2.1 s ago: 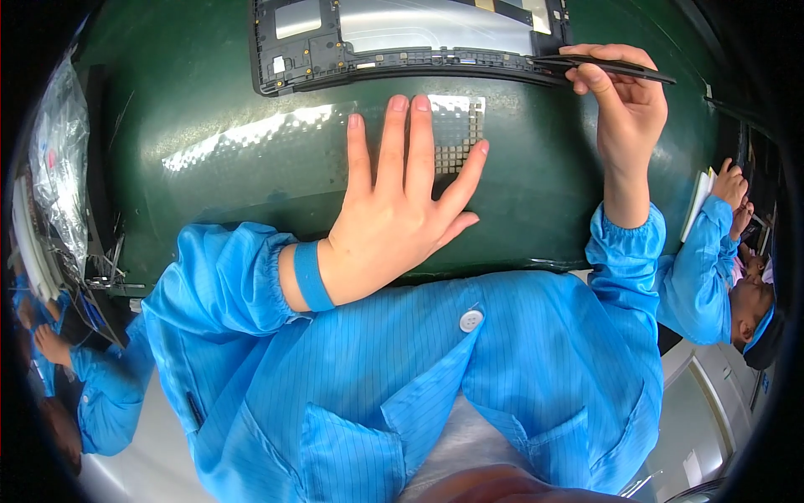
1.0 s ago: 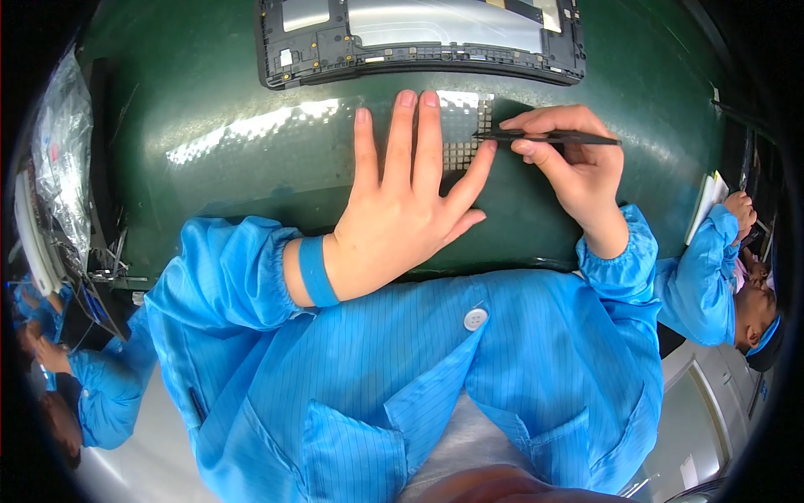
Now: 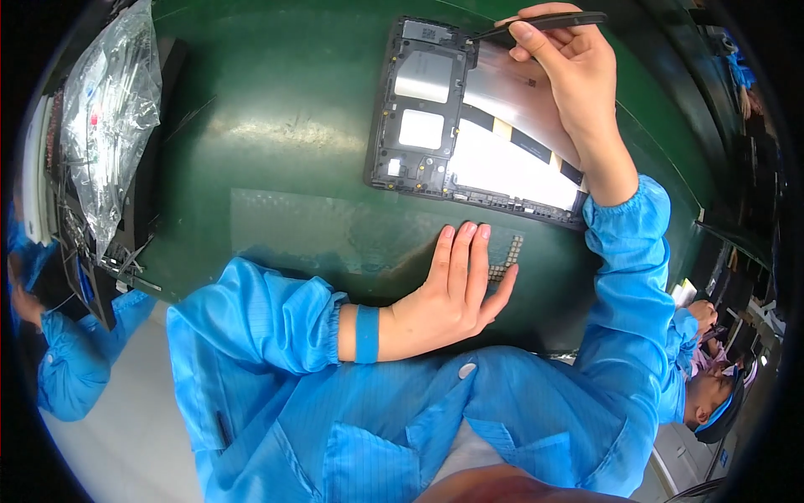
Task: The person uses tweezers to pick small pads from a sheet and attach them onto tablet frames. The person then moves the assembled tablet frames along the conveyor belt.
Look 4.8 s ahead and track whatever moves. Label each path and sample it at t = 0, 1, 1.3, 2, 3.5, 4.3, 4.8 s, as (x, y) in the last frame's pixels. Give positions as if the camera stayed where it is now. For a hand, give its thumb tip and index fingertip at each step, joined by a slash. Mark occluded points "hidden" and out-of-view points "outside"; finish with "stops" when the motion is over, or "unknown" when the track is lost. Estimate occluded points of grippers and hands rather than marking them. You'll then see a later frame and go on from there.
black tweezers: (540, 24) (670, 186) (661, 165) hidden hidden (582, 208) (544, 207)
black and silver tablet frame: (484, 123) (488, 97) (452, 36) outside outside stops
left hand: (485, 299)/(507, 264) (572, 216)/(602, 188) (487, 166)/(515, 149) outside (385, 276)/(415, 243) (456, 285)/(500, 242) (455, 283)/(493, 238)
right hand: (517, 30)/(526, 19) (664, 172)/(667, 167) (650, 153)/(653, 148) (594, 489)/outside (518, 284)/(522, 284) (564, 213)/(575, 190) (520, 214)/(531, 197)

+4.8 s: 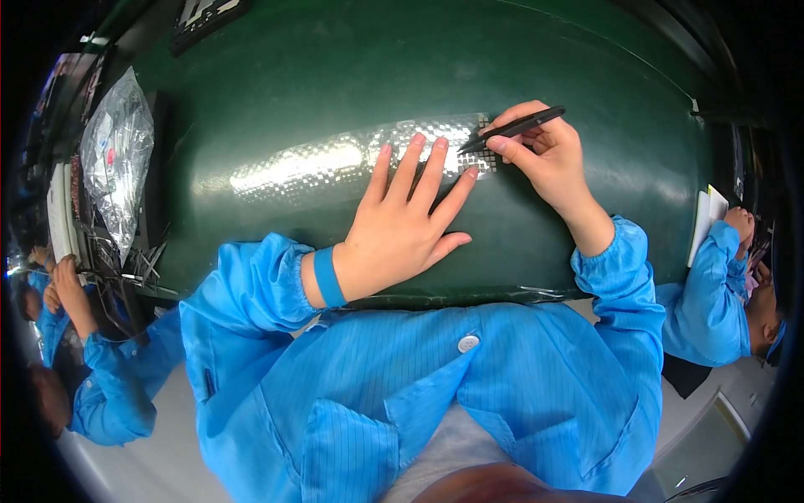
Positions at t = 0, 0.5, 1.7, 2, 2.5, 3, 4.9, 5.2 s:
black tweezers: (513, 130) (507, 122) (494, 119) (495, 111) (559, 154) (685, 134) (546, 194) (521, 124)
black and silver tablet frame: hidden hidden hidden hidden (694, 152) (645, 137) (456, 91) (456, 91)
left hand: (459, 240)/(475, 177) (441, 236)/(461, 175) (407, 233)/(439, 226) (417, 208)/(444, 175) (437, 223)/(461, 185) (476, 247)/(511, 221) (491, 267)/(504, 205) (496, 268)/(504, 206)
right hand: (492, 144)/(497, 125) (478, 146)/(481, 126) (476, 137)/(478, 120) (477, 130)/(478, 113) (542, 160)/(538, 162) (670, 122)/(684, 131) (527, 204)/(529, 181) (499, 138)/(499, 115)

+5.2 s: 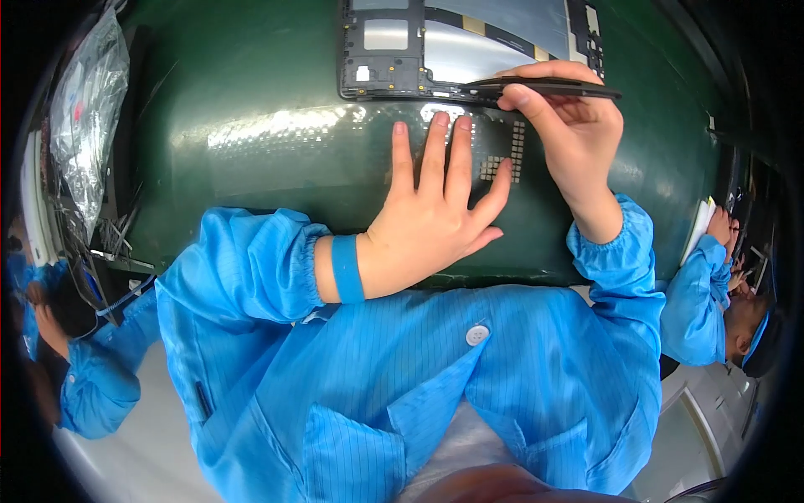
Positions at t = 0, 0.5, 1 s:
black tweezers: (543, 87) (540, 100) (553, 148)
right hand: (515, 96)/(519, 71) (507, 102)/(513, 75) (531, 158)/(536, 133)

